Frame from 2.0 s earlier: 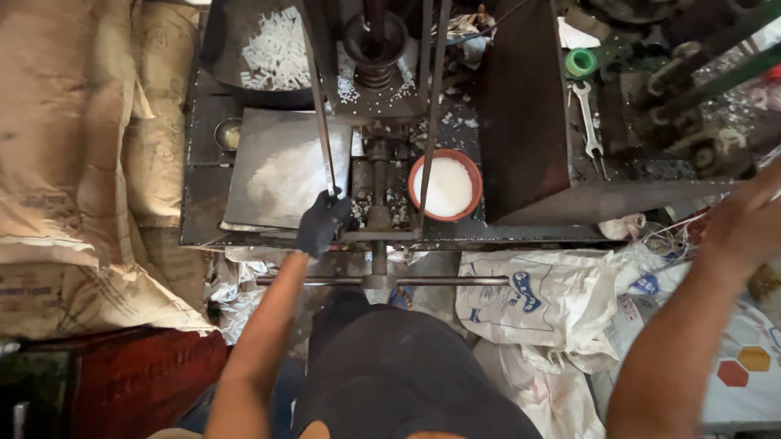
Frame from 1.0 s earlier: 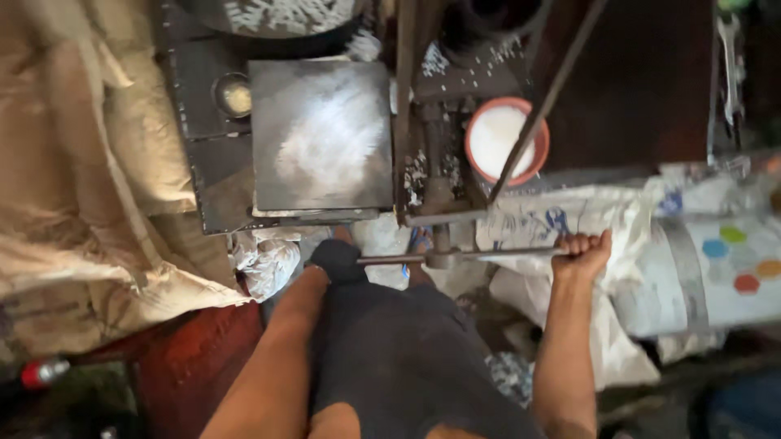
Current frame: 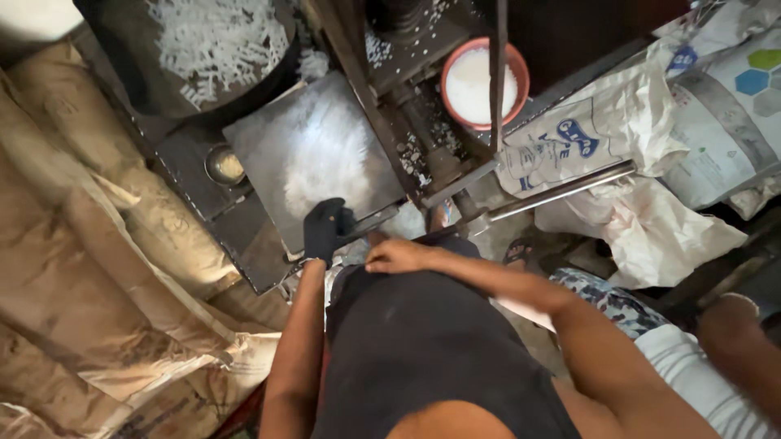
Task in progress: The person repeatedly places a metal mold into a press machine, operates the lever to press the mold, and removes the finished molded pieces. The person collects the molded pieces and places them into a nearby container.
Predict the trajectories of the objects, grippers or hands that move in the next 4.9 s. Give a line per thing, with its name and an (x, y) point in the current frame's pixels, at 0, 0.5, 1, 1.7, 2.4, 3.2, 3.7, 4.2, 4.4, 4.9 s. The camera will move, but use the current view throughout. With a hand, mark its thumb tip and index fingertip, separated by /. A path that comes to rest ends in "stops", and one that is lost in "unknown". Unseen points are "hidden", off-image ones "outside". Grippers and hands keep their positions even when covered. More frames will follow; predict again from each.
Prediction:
metal mold block with guide pins: hidden hidden hidden (320, 169) (317, 171) (303, 164) stops
flat metal mold plate: hidden hidden hidden (330, 172) (327, 175) (309, 167) (312, 169) (328, 185) (334, 187) hidden
left hand: (337, 205)/(344, 203) (390, 119)/(378, 112) (375, 99)/(358, 89) (333, 187)/(296, 174) (331, 192)/(294, 177) (320, 180)/(285, 170) (286, 213)/(290, 207) (326, 238)/(310, 216) (342, 201)/(325, 183) (366, 118)/(355, 101)
right hand: (374, 267)/(371, 262) (440, 59)/(436, 60) (430, 77)/(426, 83) (404, 69)/(406, 74) (400, 77)/(403, 78) (475, 57)/(477, 58) (321, 198)/(333, 145) (322, 209)/(329, 151) (342, 213)/(345, 171) (433, 144)/(434, 138)

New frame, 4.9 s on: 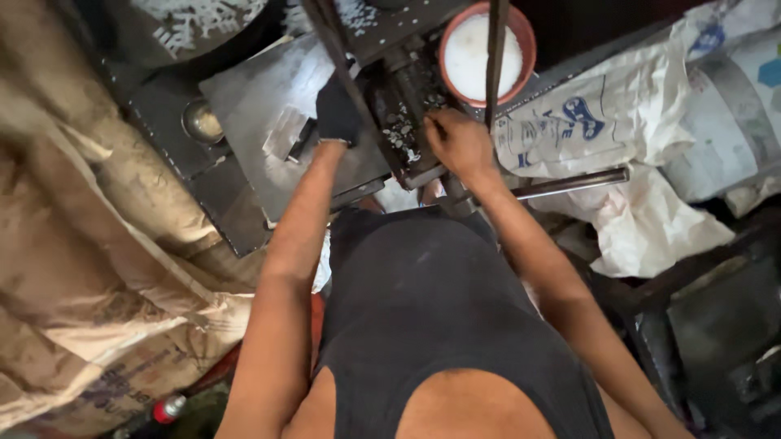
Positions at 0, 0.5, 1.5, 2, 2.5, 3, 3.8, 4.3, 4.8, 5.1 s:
metal mold block with guide pins: (288, 134) (288, 133) (292, 131) (329, 144) (313, 151) (278, 148) (280, 146) (274, 150) (260, 158) (257, 155)
metal mold insert with core pins: hidden hidden (310, 152) (340, 146) (294, 152) (252, 140) (258, 144) (248, 147) (247, 157) (246, 154)
white molded plastic piece: hidden hidden hidden hidden hidden hidden (339, 140) (233, 64) hidden hidden
left hand: (360, 85)/(349, 65) (315, 99)/(305, 90) (312, 162)/(289, 108) (346, 162)/(325, 115) (312, 182)/(288, 120) (241, 135)/(250, 130) (245, 155)/(248, 145) (302, 177)/(243, 155) (288, 168)/(266, 166) (325, 177)/(319, 174)
right hand: (429, 119)/(430, 113) (426, 118)/(430, 113) (423, 117)/(428, 111) (427, 120)/(430, 112) (414, 143)/(414, 136) (294, 150)/(299, 149) (346, 151)/(344, 154) (264, 95)/(229, 76) (266, 138)/(246, 133) (339, 181)/(338, 177)

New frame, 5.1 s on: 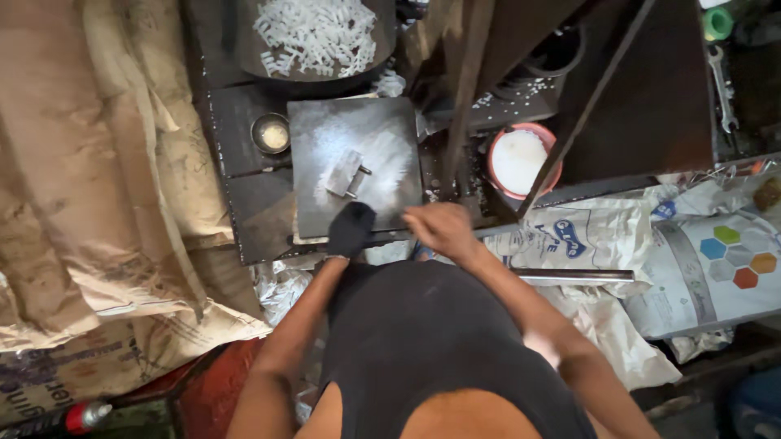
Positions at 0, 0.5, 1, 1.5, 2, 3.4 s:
metal mold block with guide pins: (345, 173) (345, 173) (345, 173) (348, 163) (376, 149) (450, 120)
flat metal mold plate: hidden hidden (381, 179) (364, 170) (384, 154) hidden
metal mold insert with core pins: (336, 168) (336, 168) (336, 168) (340, 160) (369, 143) hidden
left hand: (374, 211)/(367, 206) (437, 130)/(430, 118) (381, 203)/(368, 187) (348, 178)/(333, 157) (383, 174)/(365, 141) (448, 125)/(447, 112)
right hand: (411, 215)/(412, 211) (473, 188)/(479, 188) (413, 202)/(412, 191) (365, 169)/(377, 153) (486, 185)/(488, 185) (492, 178)/(496, 184)

